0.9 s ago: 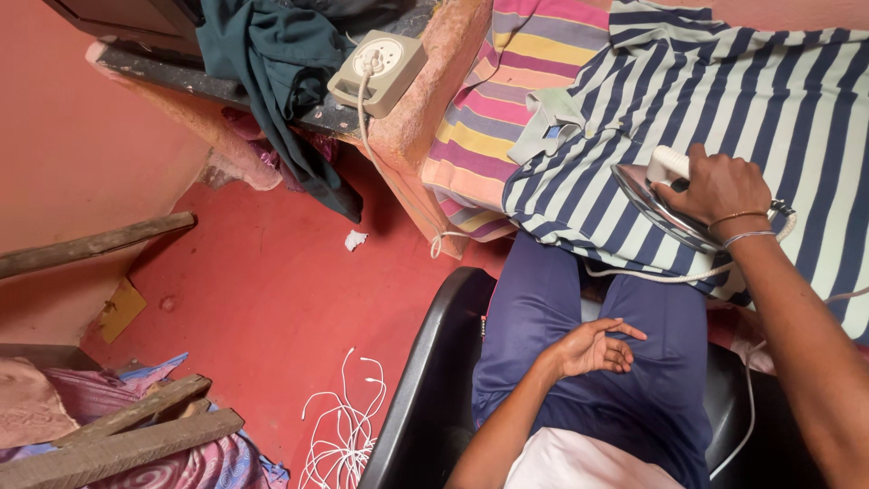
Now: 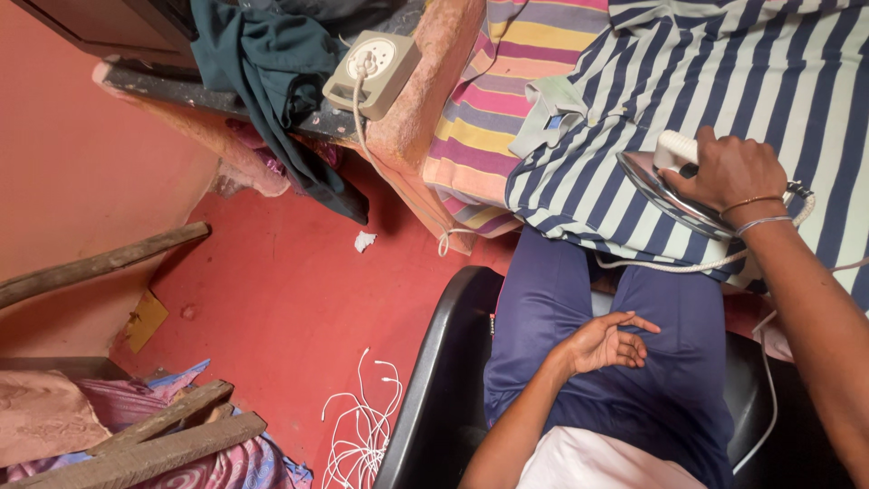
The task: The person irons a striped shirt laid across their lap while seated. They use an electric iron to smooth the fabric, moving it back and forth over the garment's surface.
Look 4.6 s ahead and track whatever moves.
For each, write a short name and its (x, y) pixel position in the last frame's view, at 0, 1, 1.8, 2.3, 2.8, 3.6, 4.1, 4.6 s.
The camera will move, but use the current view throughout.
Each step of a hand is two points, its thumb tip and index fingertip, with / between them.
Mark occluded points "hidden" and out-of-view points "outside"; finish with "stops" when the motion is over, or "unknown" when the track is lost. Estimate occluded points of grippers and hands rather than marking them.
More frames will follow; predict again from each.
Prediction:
electric iron with white handle: (686, 186) (690, 181) (689, 183) (705, 190) (687, 197) (690, 233) (763, 251) (628, 217)
left hand: (631, 311)/(657, 331) (631, 307)/(655, 326) (628, 311)/(651, 331) (627, 308)/(635, 308) (633, 302)/(629, 301) stops
right hand: (663, 173)/(710, 156) (667, 170)/(710, 151) (666, 171)/(715, 158) (692, 174)/(739, 167) (667, 184)/(711, 175) (673, 225)/(718, 210) (738, 240)/(785, 228) (603, 204)/(641, 184)

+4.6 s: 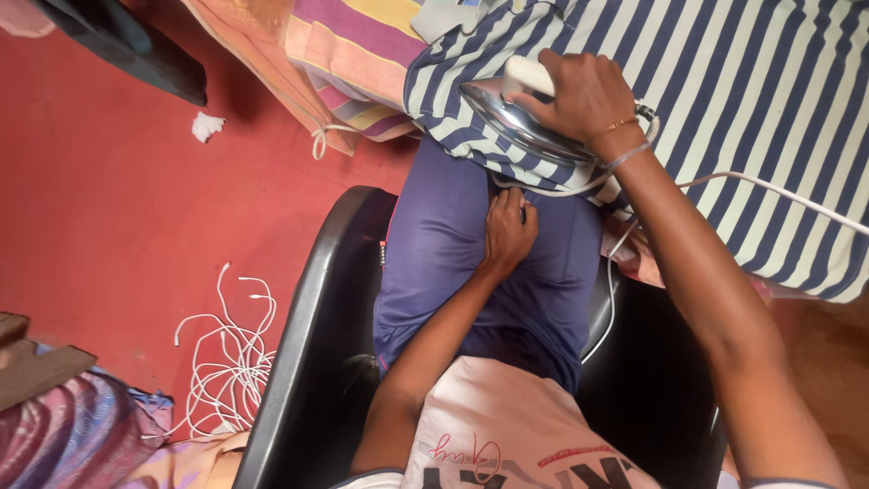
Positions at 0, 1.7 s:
electric iron with white handle: (534, 115) (767, 114)
right hand: (509, 98)/(549, 75) (790, 68)/(803, 91)

